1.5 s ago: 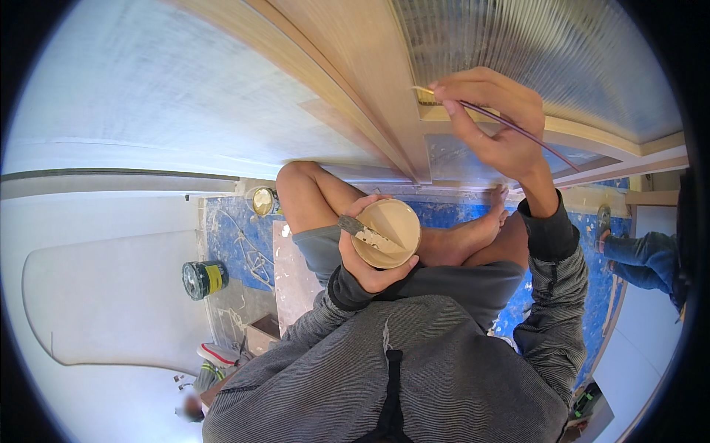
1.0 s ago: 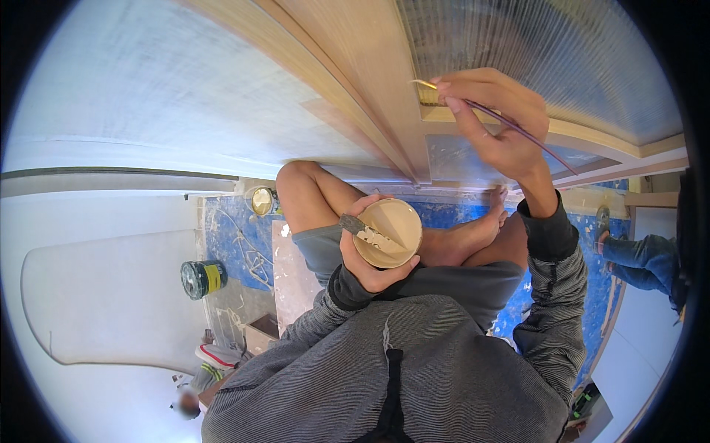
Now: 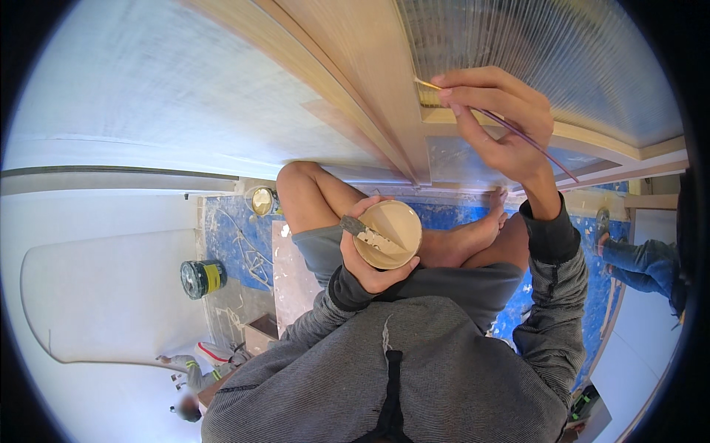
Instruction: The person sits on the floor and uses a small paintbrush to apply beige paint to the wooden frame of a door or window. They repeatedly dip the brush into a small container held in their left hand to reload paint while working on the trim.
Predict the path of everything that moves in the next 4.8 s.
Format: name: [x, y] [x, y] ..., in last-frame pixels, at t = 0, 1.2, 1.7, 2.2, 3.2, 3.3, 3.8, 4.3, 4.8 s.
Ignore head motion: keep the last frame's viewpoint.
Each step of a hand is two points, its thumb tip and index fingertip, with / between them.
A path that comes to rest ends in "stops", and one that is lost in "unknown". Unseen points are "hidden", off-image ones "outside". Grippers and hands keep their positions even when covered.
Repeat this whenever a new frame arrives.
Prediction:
thin purple-handled paintbrush: [499, 120] [505, 142] [502, 219] [474, 226] [466, 223] [465, 223] [488, 204] [502, 126] [498, 120]
small can of beige paint with putty knife: [387, 235] [388, 235] [397, 237] [390, 228] [399, 216] [397, 215] [398, 208] [388, 205] [385, 204]
left hand: [415, 260]/[376, 198] [416, 261]/[378, 200] [422, 271]/[385, 195] [418, 263]/[377, 180] [427, 245]/[389, 171] [429, 244]/[388, 171] [436, 238]/[390, 164] [418, 232]/[370, 162] [417, 230]/[368, 165]
right hand: [456, 100]/[444, 92] [465, 130]/[459, 120] [459, 218]/[457, 204] [425, 230]/[428, 219] [424, 225]/[423, 213] [426, 225]/[424, 214] [461, 212]/[458, 198] [478, 116]/[470, 107] [472, 113]/[461, 104]

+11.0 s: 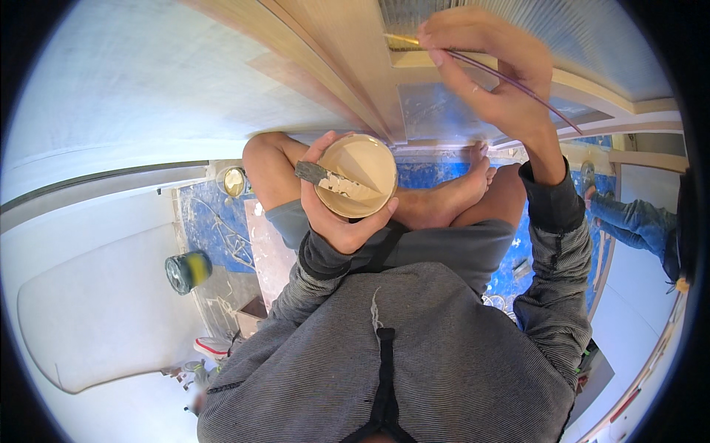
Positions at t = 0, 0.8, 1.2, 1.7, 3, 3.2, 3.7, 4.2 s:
thin purple-handled paintbrush: [488, 70] [486, 78] [485, 78] [483, 76] [484, 92] stops
right hand: [443, 54]/[433, 42] [440, 63]/[428, 52] [440, 63]/[428, 53] [439, 65]/[429, 53] [435, 73]/[436, 64] [435, 73]/[435, 64] [436, 73]/[434, 62] [436, 76]/[431, 69]

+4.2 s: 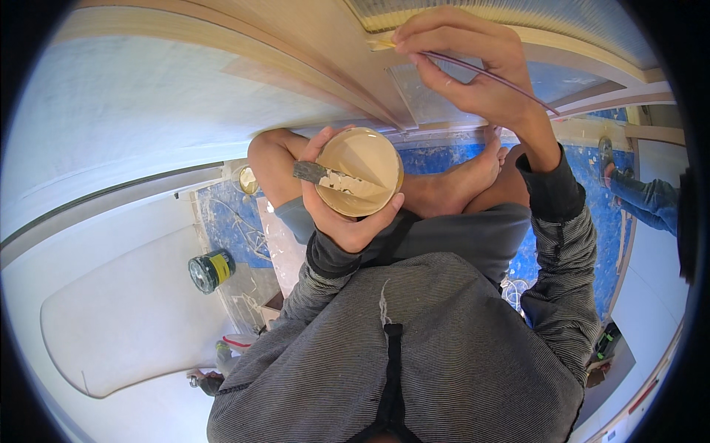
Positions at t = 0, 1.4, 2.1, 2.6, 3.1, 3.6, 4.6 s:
thin purple-handled paintbrush: [468, 66] [464, 57] [462, 53] [462, 48] [462, 63] [464, 75] [512, 116]
right hand: [418, 56]/[410, 48] [418, 46]/[406, 38] [421, 45]/[407, 32] [419, 41]/[405, 26] [421, 52]/[407, 41] [422, 60]/[411, 52] [482, 88]/[458, 75]

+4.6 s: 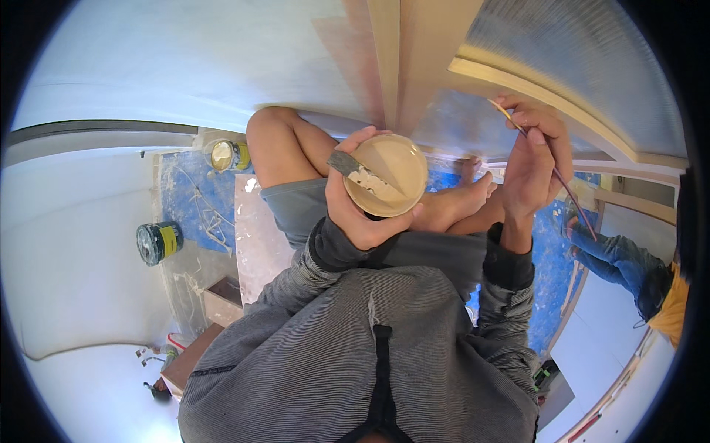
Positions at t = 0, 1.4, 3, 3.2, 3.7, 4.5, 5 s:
thin purple-handled paintbrush: [546, 162] [572, 130] [563, 135] [557, 134] stops
right hand: [529, 133]/[516, 118] [534, 70]/[531, 61] [522, 84]/[529, 65] [515, 84]/[524, 64] [510, 86]/[520, 68] [516, 93]/[526, 80] [514, 87]/[521, 79]

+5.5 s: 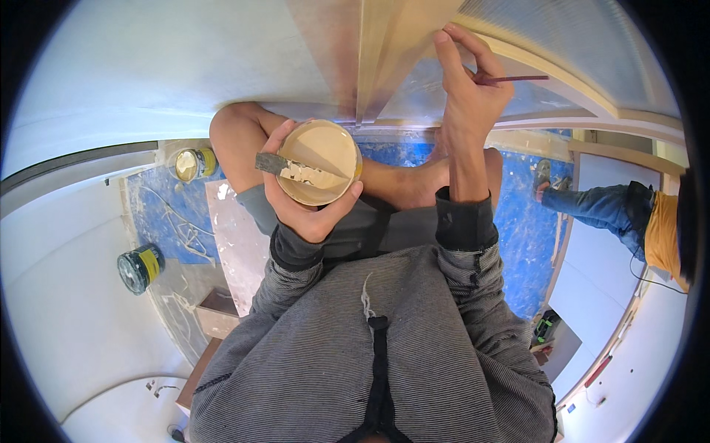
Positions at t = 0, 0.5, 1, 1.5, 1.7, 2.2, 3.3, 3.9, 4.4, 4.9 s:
thin purple-handled paintbrush: [495, 80] [479, 86] [463, 73] [478, 76] [484, 77] [498, 80] [500, 74] [512, 73] [508, 73] [521, 68]
right hand: [440, 41]/[446, 29] [435, 43]/[440, 34] [441, 44]/[455, 42] [445, 45]/[454, 44] [446, 43]/[453, 41] [444, 42]/[448, 37] [440, 40]/[442, 33] [450, 40]/[453, 31] [446, 41]/[450, 32] [454, 29]/[456, 22]

